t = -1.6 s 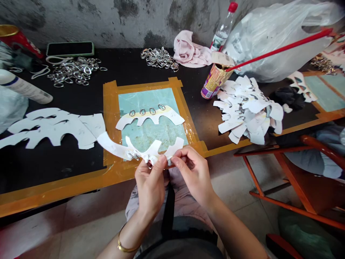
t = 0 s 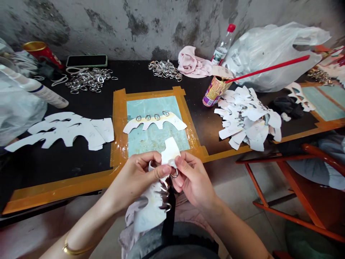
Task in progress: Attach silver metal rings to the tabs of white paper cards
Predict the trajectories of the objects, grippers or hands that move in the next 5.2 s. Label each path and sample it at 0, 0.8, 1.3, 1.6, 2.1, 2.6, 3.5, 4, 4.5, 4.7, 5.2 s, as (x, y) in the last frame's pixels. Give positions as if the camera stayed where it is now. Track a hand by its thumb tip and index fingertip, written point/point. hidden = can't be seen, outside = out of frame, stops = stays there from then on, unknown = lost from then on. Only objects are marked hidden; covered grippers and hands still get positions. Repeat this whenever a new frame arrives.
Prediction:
white scalloped paper card with silver rings: (156, 189) (131, 153) (135, 157) (134, 156) (135, 157) (134, 158) (138, 159) (139, 158) (139, 158) (139, 157) (153, 151)
left hand: (169, 168)/(164, 174) (176, 154)/(174, 151) (173, 158)/(171, 152) (174, 158)/(175, 156) (173, 157)/(173, 156) (173, 155)/(172, 159) (172, 154)/(169, 159) (173, 154)/(171, 158) (172, 154)/(170, 154) (167, 153)/(168, 150) (170, 165)/(175, 160)
right hand: (177, 157)/(180, 170) (178, 159)/(179, 158) (175, 154)/(177, 158) (177, 156)/(177, 160) (175, 156)/(175, 158) (179, 158)/(178, 153) (180, 155)/(184, 156) (179, 153)/(181, 155) (177, 153)/(179, 156) stops

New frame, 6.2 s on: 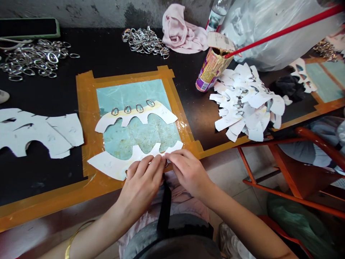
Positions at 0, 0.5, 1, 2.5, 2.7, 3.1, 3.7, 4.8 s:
white scalloped paper card with silver rings: (137, 156) (137, 156) (135, 157) (138, 149) (150, 153) (155, 154) (135, 164) (139, 160)
left hand: (156, 171)/(162, 159) (153, 173)/(160, 161) (153, 175)/(160, 164) (163, 164)/(168, 156) (157, 163)/(166, 155) (161, 156)/(165, 156) (145, 206)/(155, 199) (153, 165)/(159, 173)
right hand: (173, 164)/(164, 157) (171, 161)/(163, 156) (166, 164)/(163, 162) (175, 166)/(167, 154) (172, 166)/(166, 154) (184, 150)/(175, 151) (177, 152)/(176, 136) (162, 168)/(158, 166)

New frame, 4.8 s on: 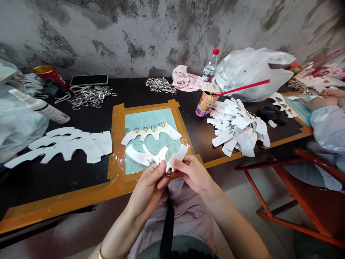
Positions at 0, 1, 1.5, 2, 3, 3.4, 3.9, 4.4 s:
white scalloped paper card with silver rings: (157, 158) (150, 160) (150, 163) (154, 161) (167, 170) (157, 168) (163, 171) (166, 168)
left hand: (167, 162)/(169, 170) (169, 170)/(164, 169) (165, 168)/(157, 176) (164, 168)/(161, 185) (165, 170)/(162, 187) (165, 170)/(158, 183) (165, 173)/(156, 194) unknown
right hand: (172, 163)/(169, 165) (173, 171)/(173, 171) (174, 172)/(171, 168) (168, 172)/(167, 172) (174, 175)/(178, 180) (172, 185)/(171, 176) (167, 179)/(168, 180) (168, 184)/(172, 178)

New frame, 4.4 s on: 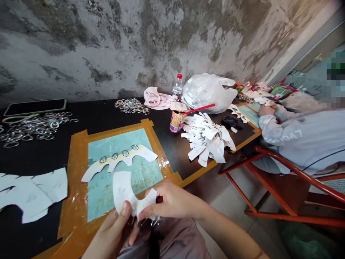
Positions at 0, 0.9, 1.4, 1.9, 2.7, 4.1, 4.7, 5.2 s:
white scalloped paper card with silver rings: (137, 204) (138, 210) (143, 200) (154, 166) (121, 124) (135, 143) (164, 140) (181, 122)
right hand: (139, 225)/(146, 214) (140, 225)/(143, 207) (139, 238)/(149, 232) (151, 172)/(155, 181) (151, 117)/(149, 122) (155, 127)/(153, 124) (189, 124)/(176, 123) (155, 174)/(170, 117)

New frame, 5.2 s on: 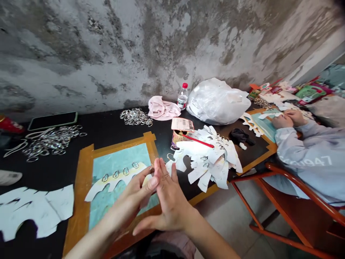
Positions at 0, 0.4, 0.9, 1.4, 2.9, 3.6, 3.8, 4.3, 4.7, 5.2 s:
white scalloped paper card with silver rings: (174, 165) (141, 172) (132, 175) (137, 171) (130, 166) (142, 185) (165, 193) (237, 148) hidden hidden
right hand: (139, 234)/(160, 167) (146, 184)/(136, 180) (137, 178)/(128, 175) (136, 181)/(129, 179) (133, 172)/(135, 163) (140, 190)/(139, 181) (171, 203)/(175, 200) (237, 138)/(234, 141) unknown

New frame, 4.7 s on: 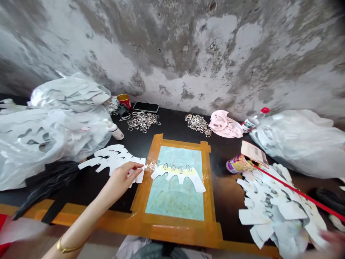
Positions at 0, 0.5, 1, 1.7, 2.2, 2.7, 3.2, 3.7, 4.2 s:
white scalloped paper card with yellow glue and silver rings: (177, 173) (174, 170) (183, 181) (188, 185) (190, 184) (193, 183) (189, 182) (185, 184) (185, 182)
left hand: (145, 169)/(146, 168) (159, 167)/(157, 161) (192, 189)/(195, 191) (194, 188)/(198, 190) (195, 191)/(199, 190) (200, 196)/(194, 191) (202, 194)/(198, 190) (199, 192)/(198, 191) (198, 188)/(195, 186)

